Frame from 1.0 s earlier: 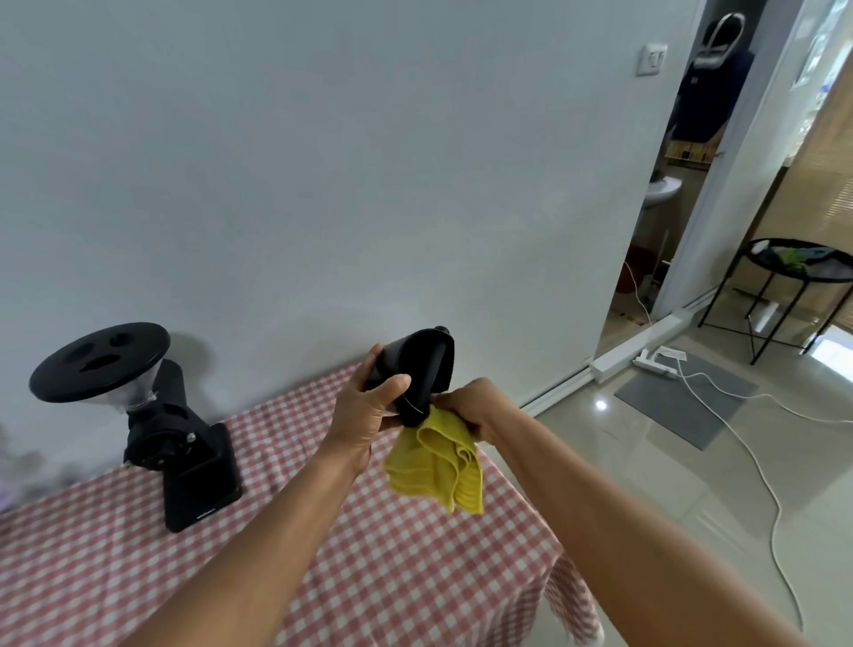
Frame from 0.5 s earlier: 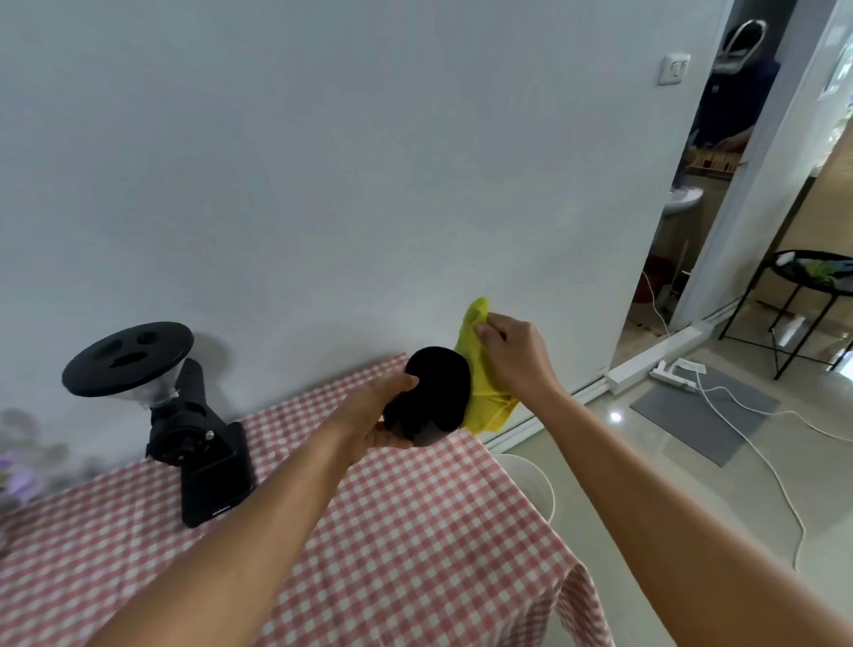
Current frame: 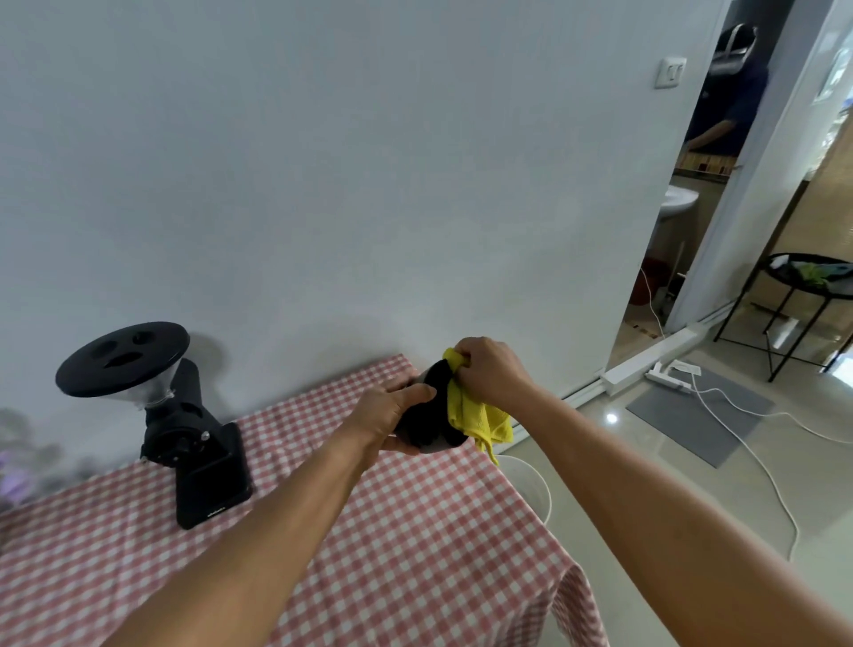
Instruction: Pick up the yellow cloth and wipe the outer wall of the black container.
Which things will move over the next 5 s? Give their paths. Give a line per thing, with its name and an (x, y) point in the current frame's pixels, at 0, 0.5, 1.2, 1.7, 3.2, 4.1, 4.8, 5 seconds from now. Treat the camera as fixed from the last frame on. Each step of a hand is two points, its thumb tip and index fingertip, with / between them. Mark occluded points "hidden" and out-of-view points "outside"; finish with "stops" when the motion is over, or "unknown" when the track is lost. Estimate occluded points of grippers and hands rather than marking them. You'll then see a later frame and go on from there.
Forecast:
black cylindrical container with crossbar: (429, 414) (433, 411) (425, 366) (430, 399) (414, 392) (401, 398) (416, 386) (420, 400)
yellow cloth: (476, 411) (460, 387) (444, 432) (450, 368) (465, 401) (444, 400) (462, 417) (471, 410)
left hand: (435, 391)/(432, 381) (431, 386)/(434, 380) (423, 373)/(416, 359) (430, 369)/(419, 366) (408, 383)/(394, 372) (405, 397)/(389, 384) (399, 386)/(386, 376) (411, 359)/(406, 382)
right hand: (470, 368)/(454, 364) (453, 352)/(431, 354) (467, 386)/(464, 408) (461, 363)/(466, 371) (462, 362)/(464, 373) (430, 374)/(433, 390) (459, 379)/(473, 396) (466, 367)/(469, 386)

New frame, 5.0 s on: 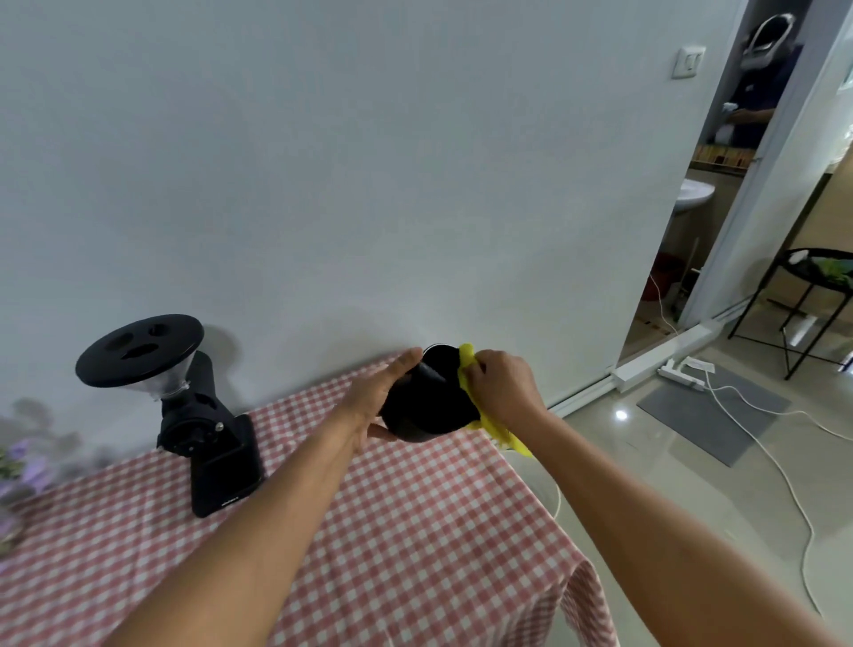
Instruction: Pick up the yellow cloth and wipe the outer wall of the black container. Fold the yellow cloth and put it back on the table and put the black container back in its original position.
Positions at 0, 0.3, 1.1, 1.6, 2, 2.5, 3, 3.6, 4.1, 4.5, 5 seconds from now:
black cylindrical container with crossbar: (431, 395) (423, 404) (378, 460) (353, 484) (358, 479) (345, 478) (345, 478) (345, 478) (345, 478) (351, 480) (281, 491)
yellow cloth: (482, 406) (454, 380) (405, 452) (374, 469) (396, 449) (476, 456) (523, 492) (512, 545) (485, 535) stops
left hand: (423, 354)/(417, 377) (418, 377)/(410, 391) (351, 433)/(361, 446) (319, 463)/(327, 466) (328, 436)/(316, 421) (464, 447)/(464, 431) (499, 486)/(494, 470) (465, 518)/(462, 512) (414, 490)/(416, 486) (315, 484)/(296, 480) (243, 503)/(230, 498)
right hand: (477, 363)/(481, 381) (454, 358)/(463, 374) (413, 427)/(414, 445) (379, 448)/(381, 465) (417, 443)/(404, 438) (493, 427)/(497, 426) (536, 467)/(534, 467) (517, 492)/(508, 485) (456, 468)/(448, 461) (373, 453)/(372, 446) (302, 460)/(295, 452)

